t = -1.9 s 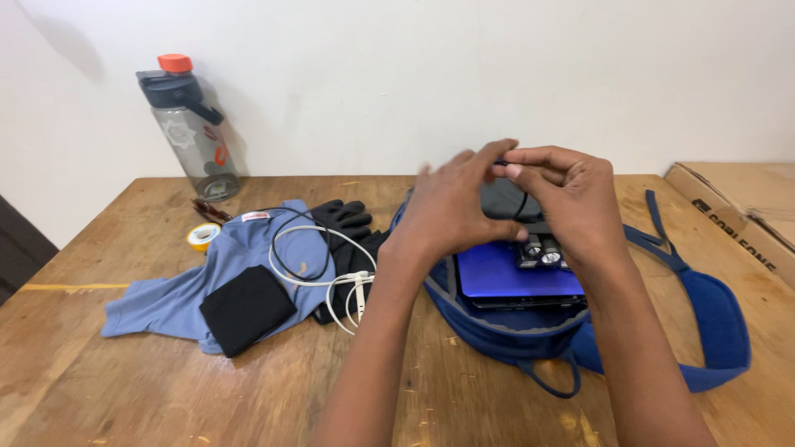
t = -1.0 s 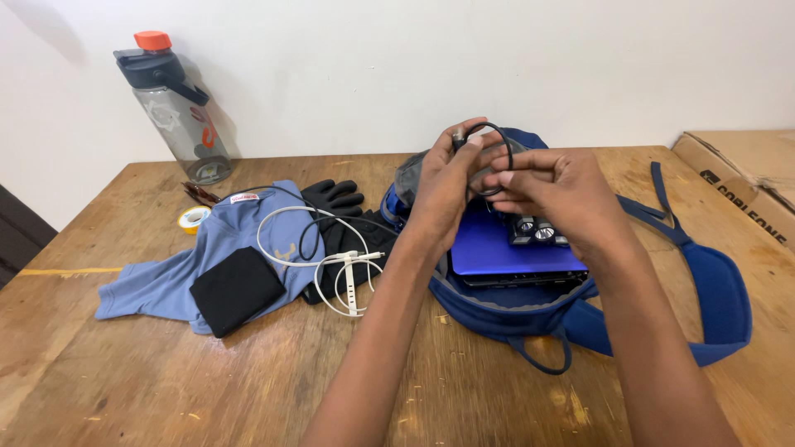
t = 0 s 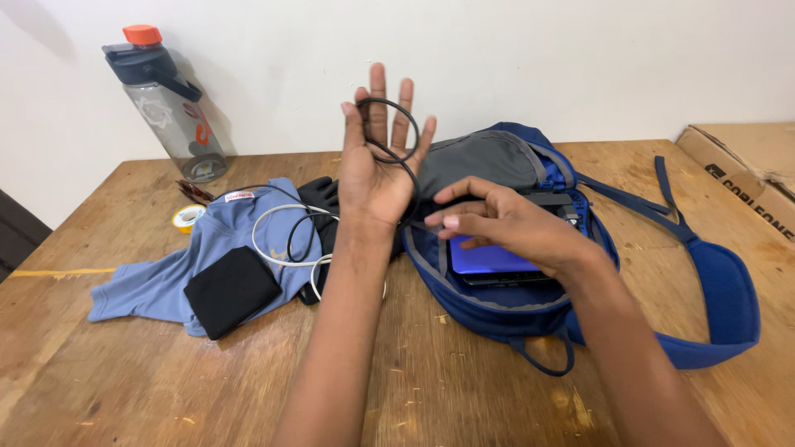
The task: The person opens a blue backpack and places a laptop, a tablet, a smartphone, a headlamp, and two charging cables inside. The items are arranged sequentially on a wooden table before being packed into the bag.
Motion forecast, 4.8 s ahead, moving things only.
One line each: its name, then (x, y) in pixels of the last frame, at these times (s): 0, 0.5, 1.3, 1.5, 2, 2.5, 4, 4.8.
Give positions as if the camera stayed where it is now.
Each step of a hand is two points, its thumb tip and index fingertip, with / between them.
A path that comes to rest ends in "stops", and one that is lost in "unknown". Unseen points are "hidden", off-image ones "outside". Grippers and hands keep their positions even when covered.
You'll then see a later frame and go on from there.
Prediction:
black charging cable: (397, 159) (366, 157) (430, 196) (447, 185) (482, 205) (480, 142) (354, 175) (435, 219)
left hand: (343, 107)/(367, 99) (285, 96)/(301, 72) (398, 110)/(422, 123) (432, 117)/(443, 142) (483, 151)/(509, 170) (475, 131)/(473, 166) (311, 107)/(322, 114) (431, 138)/(446, 145)
right hand: (447, 220)/(438, 205) (413, 240)/(409, 260) (523, 142)/(510, 134) (517, 142)/(502, 144) (529, 141)/(515, 138) (499, 157)/(488, 147) (446, 254)/(438, 253) (519, 163)/(519, 161)

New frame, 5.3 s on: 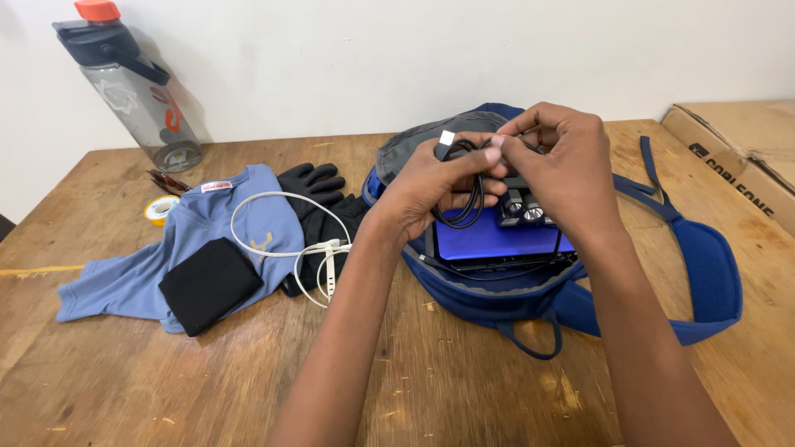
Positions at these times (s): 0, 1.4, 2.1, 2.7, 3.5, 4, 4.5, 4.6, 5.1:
black charging cable: (466, 205) (401, 150) (347, 146) (432, 197) (427, 182) (428, 170) (441, 164) (441, 164) (429, 156)
left hand: (496, 143)/(500, 148) (367, 98)/(389, 110) (324, 80)/(330, 96) (463, 152)/(474, 165) (430, 108)/(428, 136) (430, 115)/(436, 124) (433, 105)/(462, 108) (433, 104)/(458, 109) (394, 91)/(426, 117)
right hand: (498, 137)/(502, 136) (432, 186)/(429, 145) (497, 153)/(505, 156) (495, 142)/(499, 142) (475, 158)/(460, 120) (444, 193)/(422, 141) (437, 200)/(446, 139) (438, 195)/(441, 127) (428, 199)/(441, 142)

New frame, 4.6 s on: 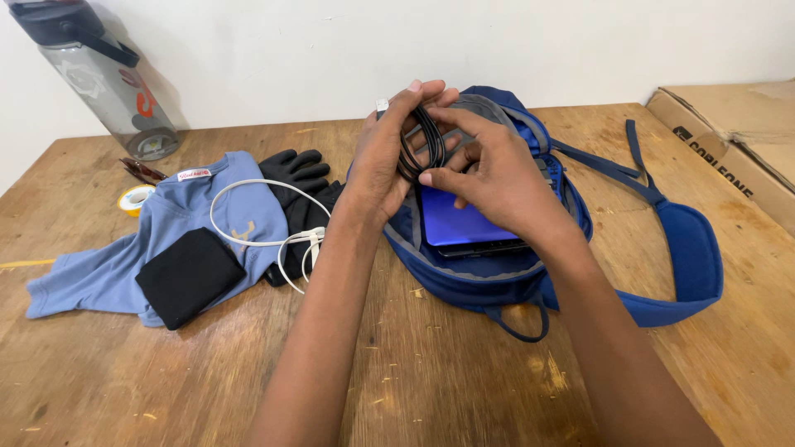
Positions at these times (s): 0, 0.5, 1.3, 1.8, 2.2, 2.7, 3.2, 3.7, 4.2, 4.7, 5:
black charging cable: (424, 147) (411, 139) (377, 130) (434, 182) (423, 169) (451, 137) (481, 148) (541, 227) (565, 238) (544, 234) (537, 241)
blue backpack: (472, 230) (472, 230) (472, 230) (472, 230) (472, 230) (472, 230) (472, 230) (472, 230) (464, 186) (470, 184) (460, 182)
left hand: (413, 84)/(440, 89) (372, 71)/(408, 98) (328, 65)/(366, 84) (447, 100)/(463, 136) (430, 88)/(429, 124) (439, 92)/(446, 78) (490, 150)/(485, 146) (533, 249)/(525, 220) (532, 295)/(514, 270) (532, 300)/(520, 286) (533, 229)/(534, 221)
right hand: (421, 178)/(423, 108) (411, 183)/(423, 124) (448, 155)/(449, 143) (449, 125)/(458, 109) (444, 146)/(447, 125) (429, 175)/(440, 111) (480, 182)/(480, 153) (537, 252)/(511, 227) (574, 258)/(562, 242) (547, 264)/(532, 252) (554, 263)/(542, 248)

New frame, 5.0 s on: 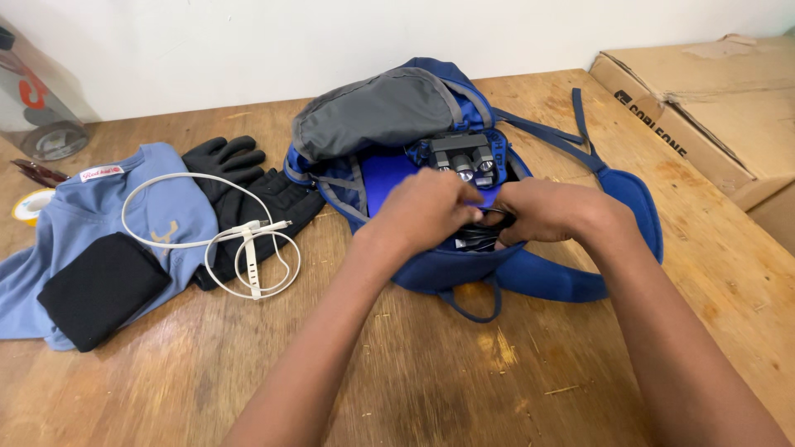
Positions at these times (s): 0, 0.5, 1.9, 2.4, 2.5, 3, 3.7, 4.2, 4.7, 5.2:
black charging cable: (482, 228) (494, 235) (514, 230) (514, 232) (513, 231) (514, 234) (505, 235) (505, 236) (507, 233) (504, 226)
left hand: (476, 217)/(477, 208) (476, 242)/(468, 235) (488, 238)/(519, 211) (489, 246)/(490, 248) (487, 249)/(487, 250) (494, 258)/(487, 241) (480, 255)/(485, 253) (488, 256)/(484, 242) (496, 250)/(483, 235) (477, 242)/(483, 234)
right hand: (500, 250)/(489, 235) (501, 255)/(479, 238) (546, 250)/(536, 225) (542, 244)/(535, 238) (541, 237)/(540, 236) (528, 237)/(525, 223) (532, 236)/(523, 230) (529, 235)/(530, 228) (537, 226)/(527, 225) (547, 235)/(529, 214)

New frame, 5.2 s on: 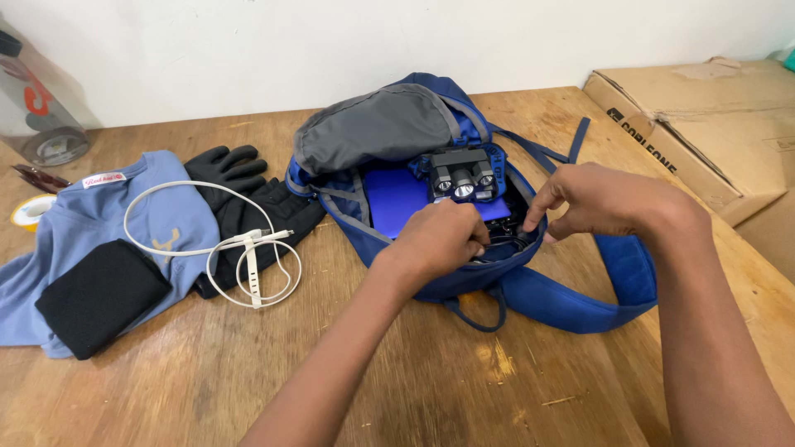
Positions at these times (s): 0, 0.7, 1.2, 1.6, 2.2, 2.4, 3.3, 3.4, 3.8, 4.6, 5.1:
black charging cable: (503, 236) (477, 247) stops
white charging cable: (219, 246) (219, 246) (219, 246) (219, 246) (248, 240) (246, 242) (241, 145) (209, 164) (219, 183) (371, 108) (371, 109)
blue backpack: (410, 184) (406, 206) stops
left hand: (475, 251)/(482, 243) (466, 235)/(485, 207) (488, 234)/(488, 231) (434, 161)/(435, 148) (231, 259)/(232, 232) (213, 256)/(226, 236) (356, 109)/(349, 66) (349, 82)/(347, 74) (350, 79)/(353, 69) (401, 155)/(403, 123) (409, 153)/(369, 99)
right hand: (544, 245)/(527, 224) (510, 213)/(500, 195) (506, 226)/(501, 224) (488, 164)/(487, 133) (275, 236)/(274, 223) (271, 245)/(268, 239) (413, 71)/(398, 78) (417, 63)/(400, 72) (379, 124)/(381, 124) (391, 155)/(381, 146) (380, 115)/(380, 88)

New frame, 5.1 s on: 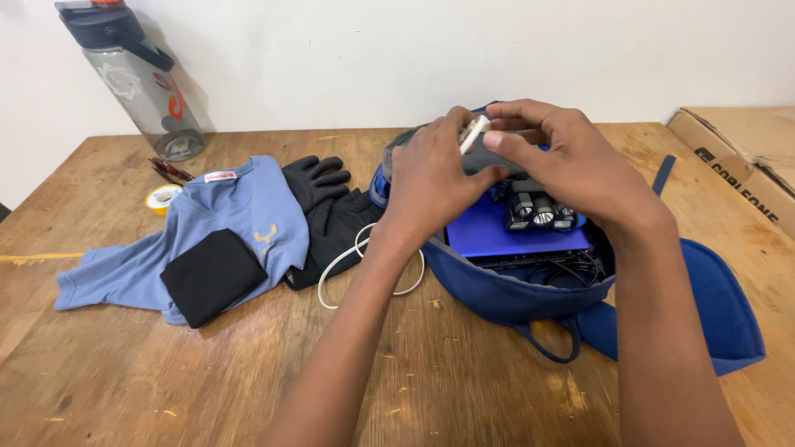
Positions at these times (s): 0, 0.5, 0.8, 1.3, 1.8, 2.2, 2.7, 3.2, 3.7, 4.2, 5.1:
white charging cable: (472, 134) (491, 138) (499, 172) (468, 227) (485, 210) (476, 165) (477, 160) (456, 161) (464, 193) (490, 111) (487, 148)
left hand: (503, 176)/(470, 124) (489, 171)/(476, 93) (494, 191)/(481, 105) (523, 155)/(494, 119) (454, 106)/(478, 105) (418, 105)/(445, 90) (393, 102)/(427, 88) (390, 86)/(435, 89) (478, 146)/(482, 134) (408, 135)/(414, 100) (441, 173)/(455, 158)
right hand: (490, 140)/(486, 117) (482, 151)/(485, 136) (506, 145)/(495, 117) (514, 124)/(508, 93) (466, 163)/(479, 134) (469, 174)/(479, 145) (498, 172)/(486, 165) (488, 167)/(471, 152) (494, 146)/(486, 129) (535, 117)/(525, 120) (525, 150)/(520, 141)

